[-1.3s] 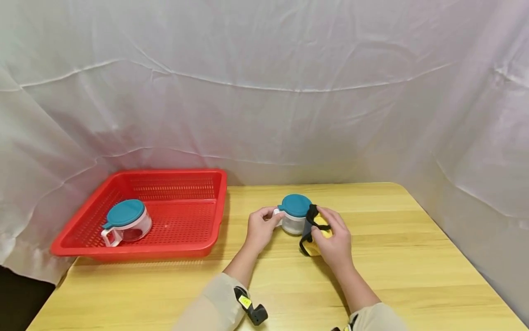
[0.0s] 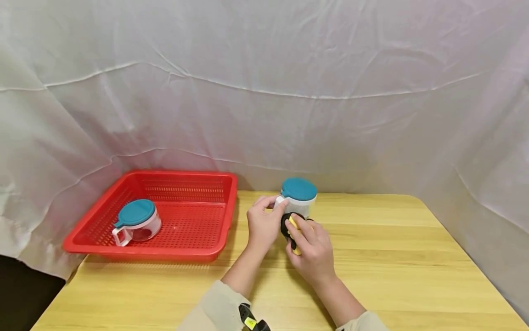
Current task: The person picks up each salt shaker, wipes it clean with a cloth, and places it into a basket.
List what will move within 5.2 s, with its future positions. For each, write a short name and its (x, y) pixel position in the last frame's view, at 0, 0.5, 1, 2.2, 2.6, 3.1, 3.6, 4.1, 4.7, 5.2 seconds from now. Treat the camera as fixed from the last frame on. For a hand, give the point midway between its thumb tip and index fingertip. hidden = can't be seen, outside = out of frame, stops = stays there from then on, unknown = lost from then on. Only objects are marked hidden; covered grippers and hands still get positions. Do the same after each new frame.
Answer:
clear salt shaker with teal lid: (298, 198) (286, 190) (279, 183) (276, 184) (277, 187) (275, 184) (275, 191) (265, 186) (273, 192) (273, 193)
yellow and gray cloth: (293, 228) (296, 205) (271, 218) (290, 207) (290, 207) (287, 211) (300, 205) (280, 220) (303, 208) (304, 210)
left hand: (288, 199) (277, 188) (267, 181) (261, 177) (258, 177) (254, 174) (255, 176) (245, 172) (254, 175) (255, 176)
right hand: (292, 231) (294, 204) (270, 217) (289, 204) (289, 206) (286, 209) (298, 204) (279, 219) (304, 199) (304, 199)

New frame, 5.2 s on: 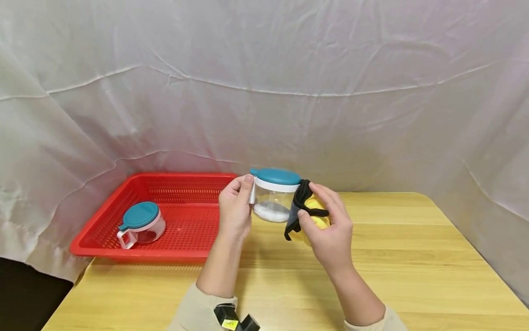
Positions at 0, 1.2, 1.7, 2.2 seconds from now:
yellow and gray cloth: (305, 211) (308, 214) (316, 211) hidden
right hand: (305, 200) (309, 199) (318, 196) unknown

